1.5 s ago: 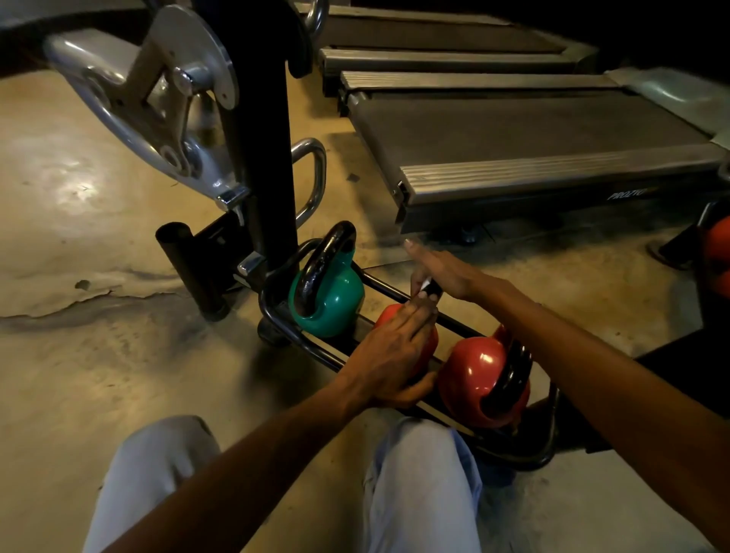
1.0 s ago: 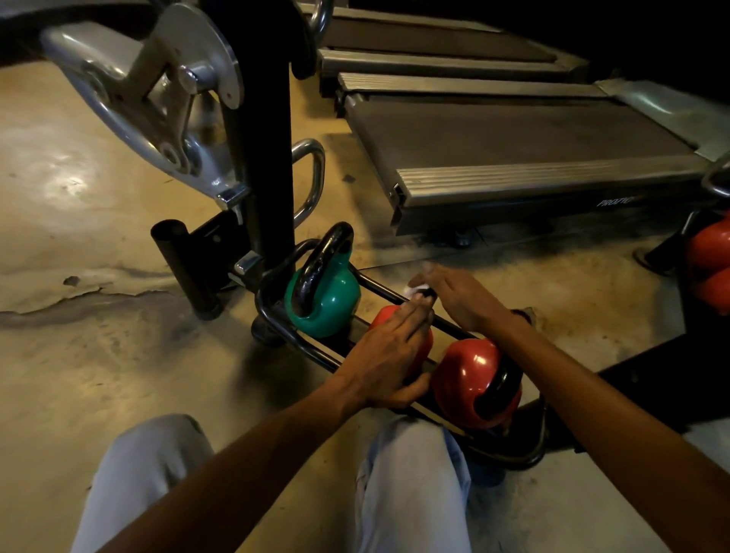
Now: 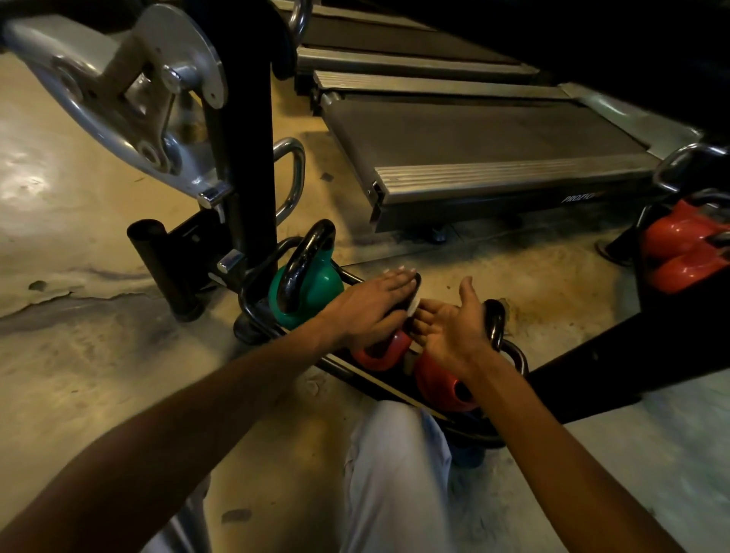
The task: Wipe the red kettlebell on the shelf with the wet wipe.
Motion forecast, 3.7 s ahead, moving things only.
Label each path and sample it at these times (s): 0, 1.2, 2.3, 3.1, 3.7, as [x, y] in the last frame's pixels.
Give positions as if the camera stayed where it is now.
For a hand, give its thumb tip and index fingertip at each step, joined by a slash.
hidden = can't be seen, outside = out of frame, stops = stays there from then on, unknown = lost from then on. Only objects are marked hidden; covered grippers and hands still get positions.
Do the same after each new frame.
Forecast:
white wet wipe: [413, 306] [412, 307] [392, 290] [392, 287] [377, 309]
left hand: [406, 311]/[414, 277] [405, 340]/[407, 288] [382, 387]/[372, 324] [411, 407]/[406, 340] [410, 409]/[408, 346]
right hand: [460, 278]/[402, 304] [423, 314]/[407, 301] [396, 332]/[394, 293] [406, 299]/[393, 283] [388, 302]/[379, 306]

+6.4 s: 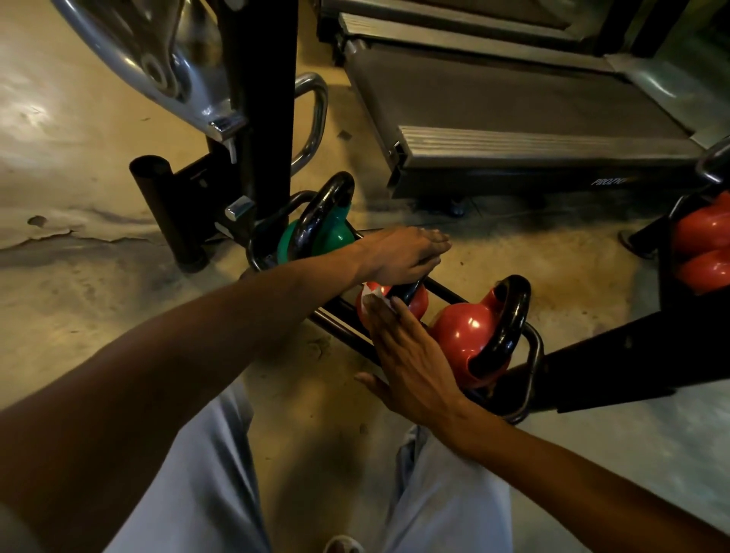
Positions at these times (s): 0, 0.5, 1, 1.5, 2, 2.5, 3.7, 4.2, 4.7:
white wet wipe: [372, 295] [394, 297] [416, 299] [414, 306] [418, 296] [417, 298] [391, 301] [381, 303] [371, 305]

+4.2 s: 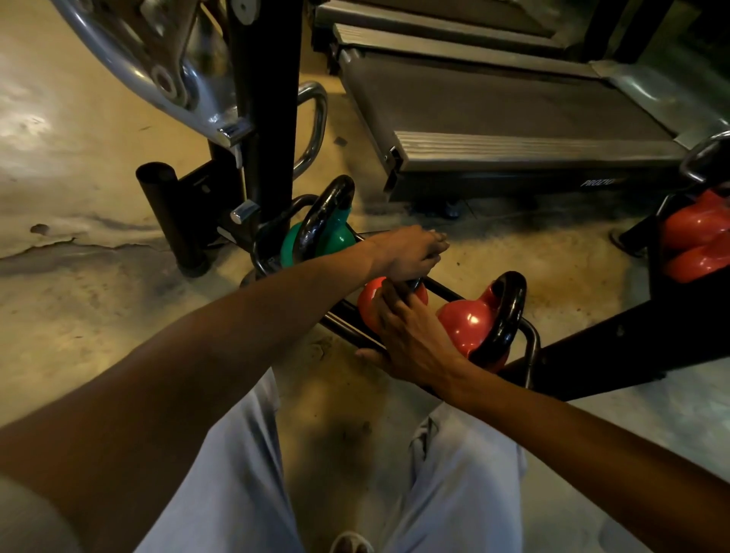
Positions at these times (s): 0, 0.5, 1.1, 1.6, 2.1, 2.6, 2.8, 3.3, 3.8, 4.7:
white wet wipe: [384, 300] [374, 302] [423, 238] [442, 257] [432, 284] [524, 261] [540, 262] [501, 296] [509, 295] hidden
left hand: [433, 258]/[436, 248] [441, 258]/[441, 248] [411, 289]/[416, 251] [424, 301]/[426, 266] [423, 298]/[427, 265] [484, 325]/[487, 286] [498, 353]/[508, 312] [513, 374]/[524, 333] [519, 371]/[528, 321] [520, 375]/[526, 323]
right hand: [362, 349]/[380, 300] [381, 355]/[379, 303] [428, 256]/[426, 240] [439, 243]/[417, 259] [431, 285]/[422, 287] [534, 261]/[532, 258] [546, 266]/[546, 253] [515, 300]/[494, 296] [531, 274]/[503, 289] [493, 242]/[500, 298]

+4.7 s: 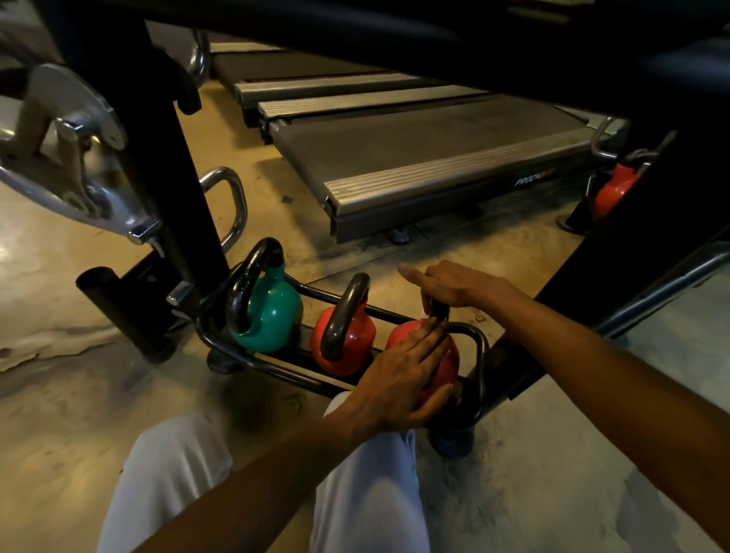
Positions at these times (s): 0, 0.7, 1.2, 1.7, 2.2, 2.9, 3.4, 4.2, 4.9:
white wet wipe: hidden [447, 288] [444, 309] [426, 307] [431, 311] [448, 307] [430, 312] [423, 311] hidden
right hand: [399, 267]/[427, 313] [434, 249]/[448, 284] [458, 259]/[444, 310] [469, 275]/[431, 312] [472, 267]/[448, 311] [458, 250]/[442, 307] [476, 272]/[430, 318] [414, 278]/[422, 310] [407, 287]/[423, 314]

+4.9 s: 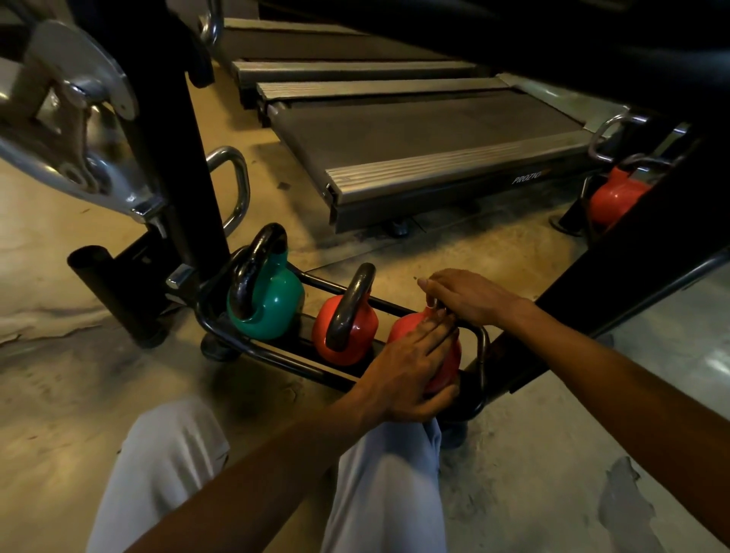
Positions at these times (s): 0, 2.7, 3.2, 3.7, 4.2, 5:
white wet wipe: hidden [437, 315] [426, 339] [439, 330] [447, 353] [439, 339]
left hand: [456, 382]/[453, 323] [452, 286]/[462, 291] [453, 287]/[456, 298] [454, 289]/[464, 294] stops
right hand: [418, 279]/[430, 307] [398, 370]/[427, 338] [401, 405]/[418, 351] [379, 353]/[442, 326] [505, 310]/[452, 341] [367, 383]/[428, 348]

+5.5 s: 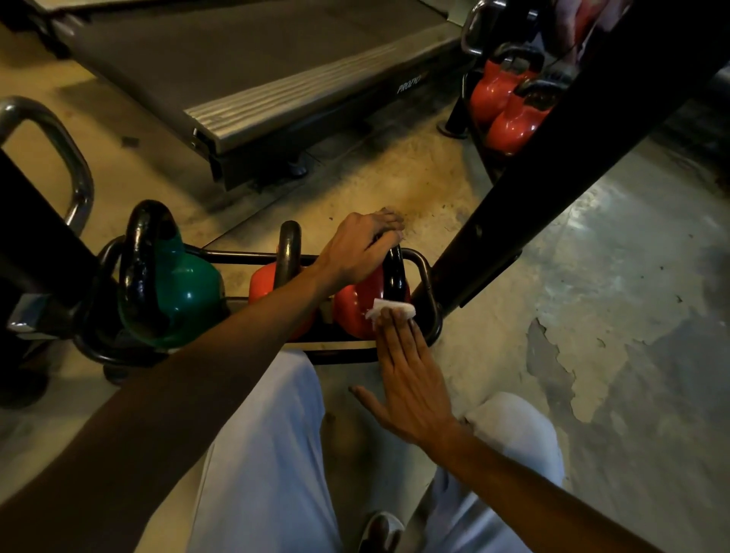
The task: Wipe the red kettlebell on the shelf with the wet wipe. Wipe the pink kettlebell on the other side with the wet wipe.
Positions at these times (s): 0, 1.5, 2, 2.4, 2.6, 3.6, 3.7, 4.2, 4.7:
white wet wipe: [391, 309] [384, 277] [376, 278] [403, 256] [375, 288] [456, 316] [474, 315] [593, 339] hidden
left hand: [400, 233]/[406, 227] [396, 226]/[403, 228] [396, 227]/[402, 228] [401, 226]/[404, 228] [401, 228]/[404, 229] [474, 310]/[473, 296] [492, 316]/[487, 306] [587, 336]/[568, 306] outside
right hand: [350, 383]/[385, 319] [359, 347]/[376, 296] [399, 248]/[378, 251] [415, 236]/[388, 248] [406, 276]/[390, 277] [465, 320]/[456, 314] [479, 321]/[470, 316] [605, 344]/[594, 340] outside

